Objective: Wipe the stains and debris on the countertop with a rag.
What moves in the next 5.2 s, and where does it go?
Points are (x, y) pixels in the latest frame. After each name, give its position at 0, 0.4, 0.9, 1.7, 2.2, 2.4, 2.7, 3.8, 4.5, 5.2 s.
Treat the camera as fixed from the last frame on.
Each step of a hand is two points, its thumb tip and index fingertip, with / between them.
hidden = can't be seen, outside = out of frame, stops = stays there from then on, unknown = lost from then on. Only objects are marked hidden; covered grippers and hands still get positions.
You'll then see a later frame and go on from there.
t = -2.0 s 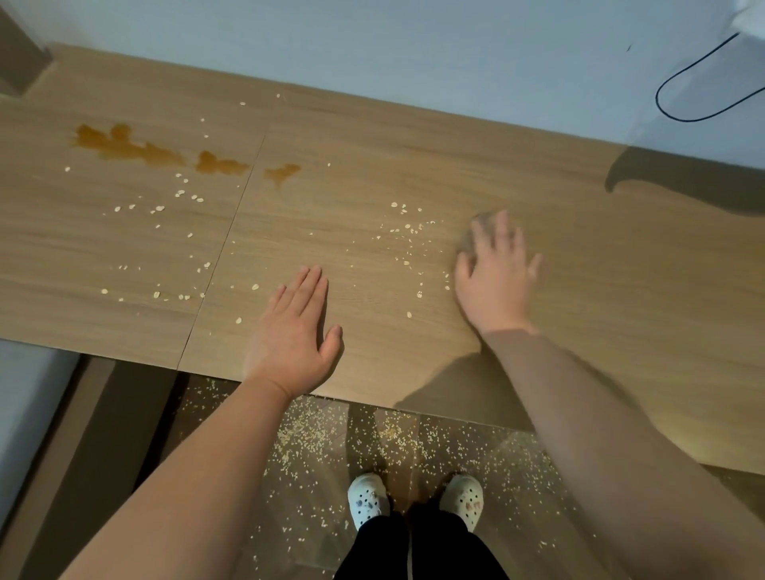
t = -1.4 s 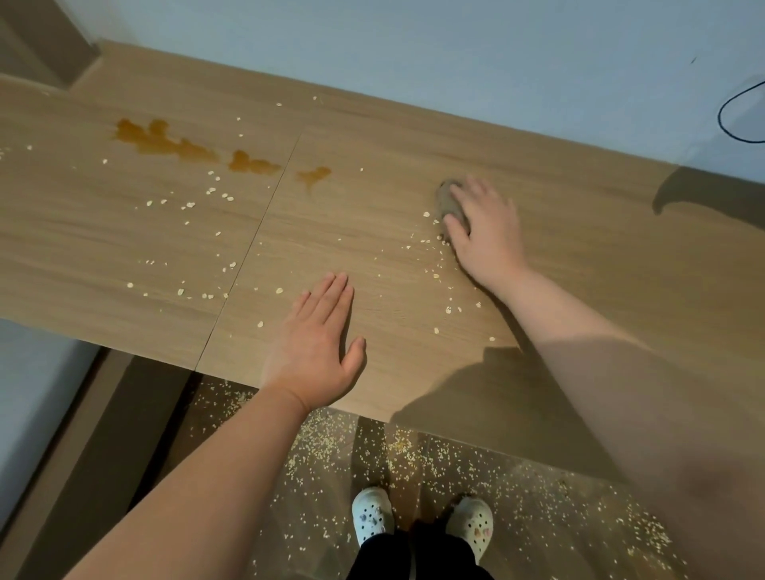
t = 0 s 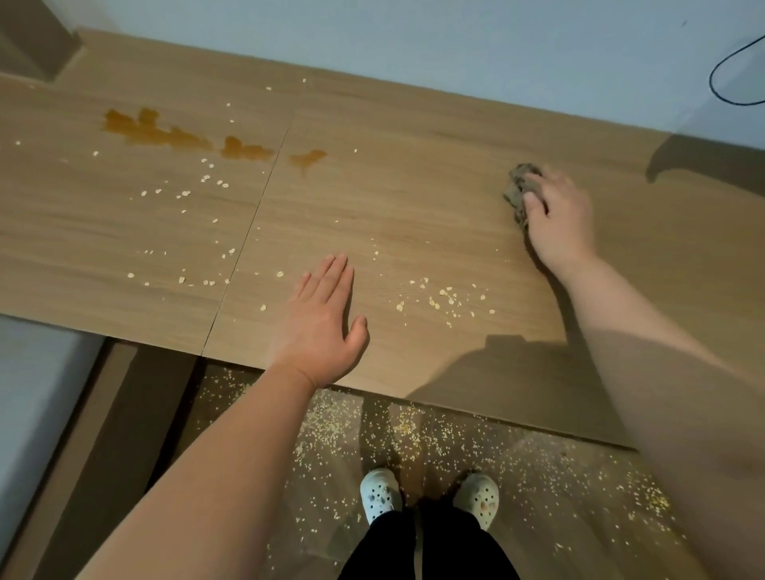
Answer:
gray rag: (524, 194) (541, 233) (592, 281) (497, 319) (454, 199) (403, 206) (374, 315) (430, 368) (536, 275) (512, 173)
left hand: (366, 310)/(349, 255) (365, 306)/(350, 253) (358, 305)/(348, 256) (354, 305)/(351, 254) (339, 305)/(338, 254) (338, 306)/(336, 253) (334, 307)/(336, 255) (333, 306)/(335, 256) (340, 306)/(338, 257) (346, 309)/(337, 254)
right hand: (530, 192)/(529, 172) (547, 237)/(543, 210) (586, 288)/(604, 264) (492, 335)/(504, 294) (447, 204)/(458, 174) (396, 213)/(395, 180) (379, 322)/(353, 293) (438, 385)/(435, 334) (515, 285)/(553, 260) (495, 183)/(524, 164)

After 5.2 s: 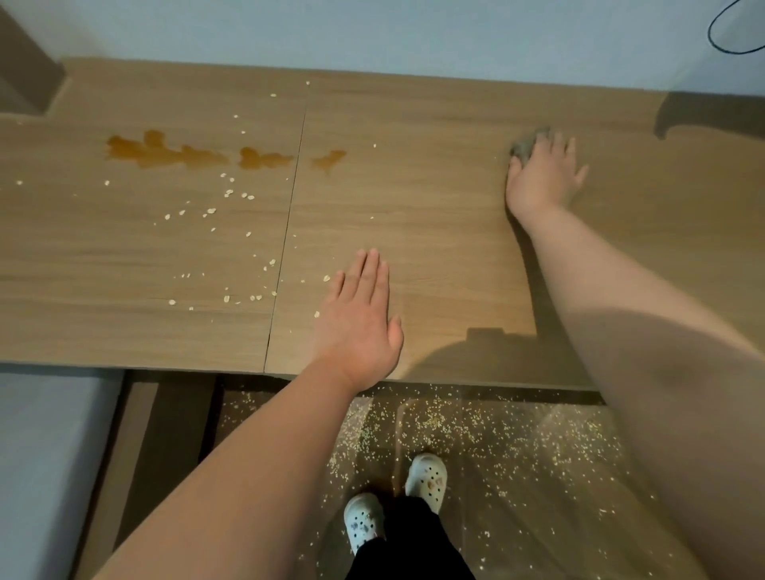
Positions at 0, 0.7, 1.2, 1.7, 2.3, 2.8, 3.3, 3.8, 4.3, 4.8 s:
gray rag: (531, 148) (442, 182) (467, 259) (481, 271) (449, 274) (429, 293) (419, 280) (404, 244) (397, 280) (385, 300)
left hand: (399, 303)/(381, 250) (400, 305)/(382, 253) (394, 305)/(381, 255) (246, 300)/(232, 247) (175, 293)/(144, 240) (176, 294)/(152, 242) (172, 293)/(153, 241) (171, 294)/(154, 241) (172, 293)/(154, 241) (164, 294)/(154, 243)
right hand: (516, 160)/(540, 138) (435, 197)/(448, 161) (454, 279)/(477, 238) (457, 281)/(499, 254) (425, 284)/(467, 262) (407, 304)/(449, 278) (400, 294)/(438, 266) (389, 255)/(419, 225) (380, 295)/(402, 266) (364, 317)/(395, 288)

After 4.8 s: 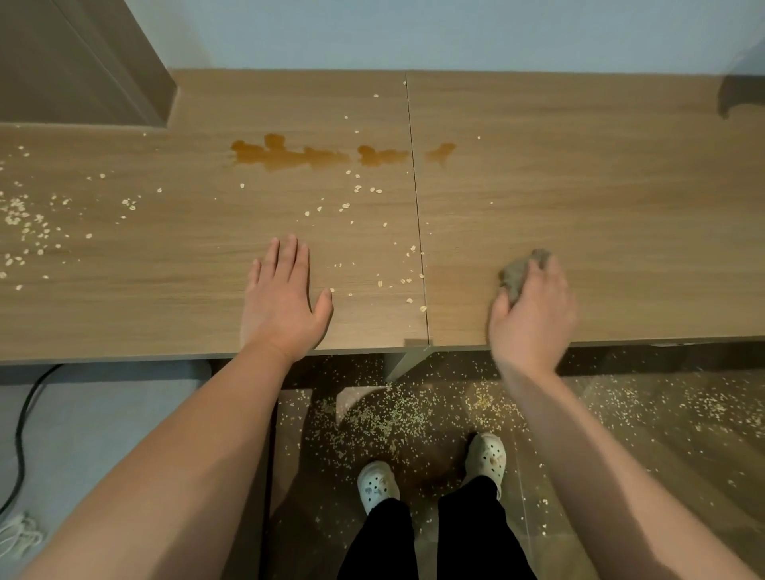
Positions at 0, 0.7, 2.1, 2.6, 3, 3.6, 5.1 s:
gray rag: (520, 275) (476, 231) (423, 166) (430, 177) (441, 139) (419, 74) (366, 112)
left hand: (326, 283)/(299, 238) (291, 235)/(264, 200) stops
right hand: (504, 292)/(524, 265) (471, 245)/(476, 210) (425, 181)/(422, 147) (434, 195)/(430, 160) (439, 149)/(450, 120) (414, 81)/(432, 68) (370, 125)/(365, 98)

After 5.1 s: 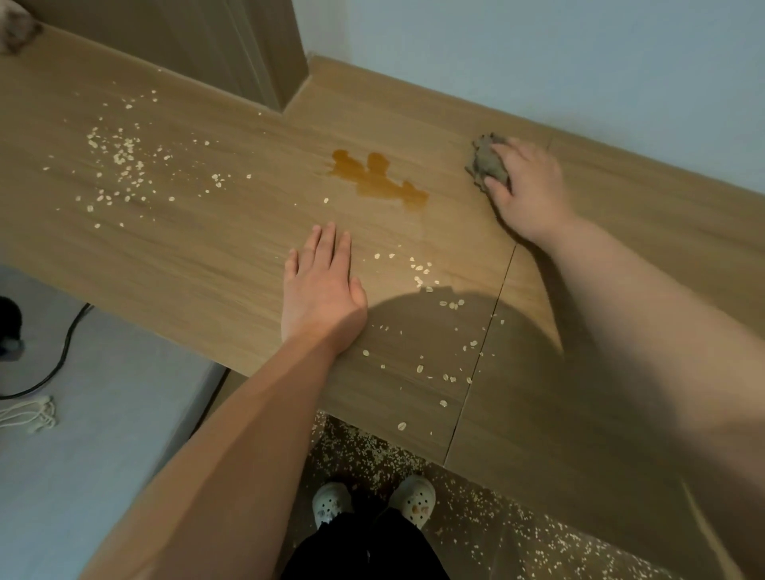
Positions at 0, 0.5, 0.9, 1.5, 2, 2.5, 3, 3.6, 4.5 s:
gray rag: (488, 163) (522, 174) (565, 211) (516, 276) (502, 310) (520, 315) (491, 347) (481, 314) (341, 399)
left hand: (352, 269)/(340, 220) (349, 270)/(339, 223) (348, 270)/(337, 223) (349, 269)/(338, 223) (349, 270)/(338, 223) (308, 297)/(320, 250) stops
right hand: (485, 178)/(493, 145) (520, 192)/(531, 160) (557, 229)/(572, 198) (506, 297)/(523, 252) (493, 328)/(520, 278) (506, 332)/(543, 288) (477, 367)/(515, 326) (474, 332)/(500, 287) (342, 435)/(331, 371)

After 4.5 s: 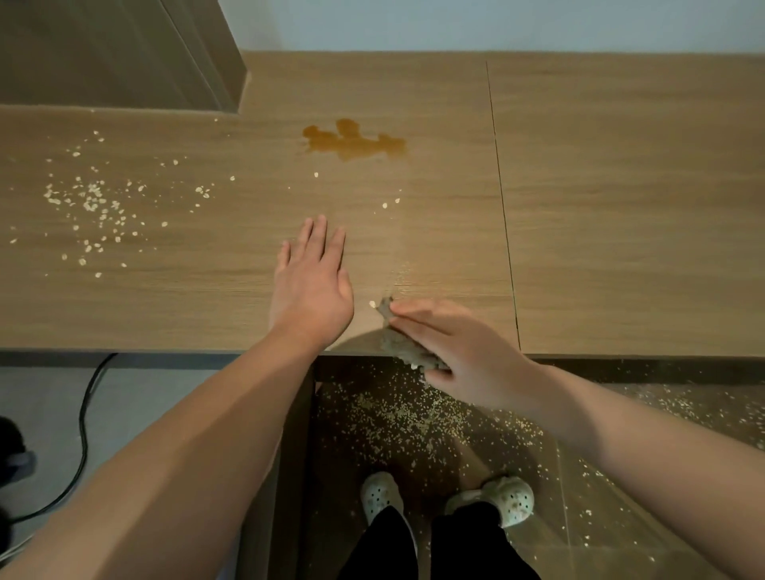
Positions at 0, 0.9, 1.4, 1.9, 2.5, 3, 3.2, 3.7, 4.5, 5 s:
gray rag: (409, 337) (503, 228) (458, 179) (372, 290) (433, 226) (435, 187) (380, 244) (416, 176) (361, 118) (345, 93)
left hand: (342, 262)/(336, 216) (341, 260)/(335, 214) (310, 253)/(293, 206) (308, 254)/(297, 205) (306, 254)/(296, 207) (305, 252)/(289, 202) (302, 251)/(277, 199) (293, 240)/(263, 197) (291, 249)/(269, 204) (288, 245)/(269, 211)
right hand: (422, 367)/(389, 317) (498, 248)/(514, 203) (450, 192)/(472, 158) (378, 314)/(351, 274) (418, 237)/(437, 203) (430, 196)/(448, 174) (381, 262)/(375, 228) (418, 185)/(425, 156) (358, 128)/(370, 105) (342, 105)/(357, 86)

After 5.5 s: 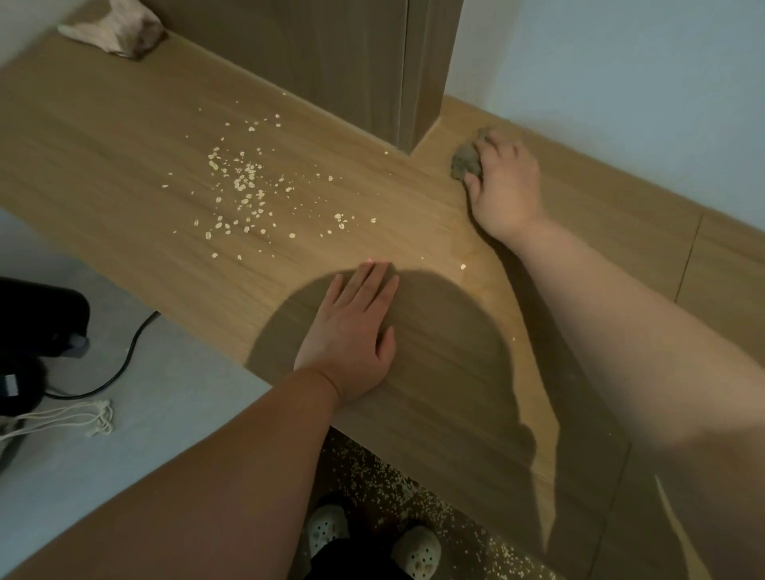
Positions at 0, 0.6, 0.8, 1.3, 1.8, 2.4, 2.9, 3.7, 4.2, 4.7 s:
gray rag: (470, 159) (443, 199) (495, 190) (476, 254) (500, 306) (505, 352) (475, 367) (446, 390) (402, 414) (523, 292)
left hand: (394, 322)/(394, 268) (393, 321)/(394, 269) (394, 322)/(394, 268) (388, 317)/(394, 264) (387, 317)/(393, 263) (388, 316)/(393, 264) (370, 335)/(396, 295) (330, 330)/(358, 290) (324, 337)/(358, 292) (325, 334)/(354, 284)
right hand: (466, 173)/(477, 139) (449, 219)/(438, 185) (494, 205)/(504, 169) (478, 277)/(487, 239) (503, 333)/(511, 293) (500, 378)/(517, 334) (464, 391)/(496, 355) (439, 411)/(455, 372) (394, 437)/(404, 388) (510, 312)/(546, 288)

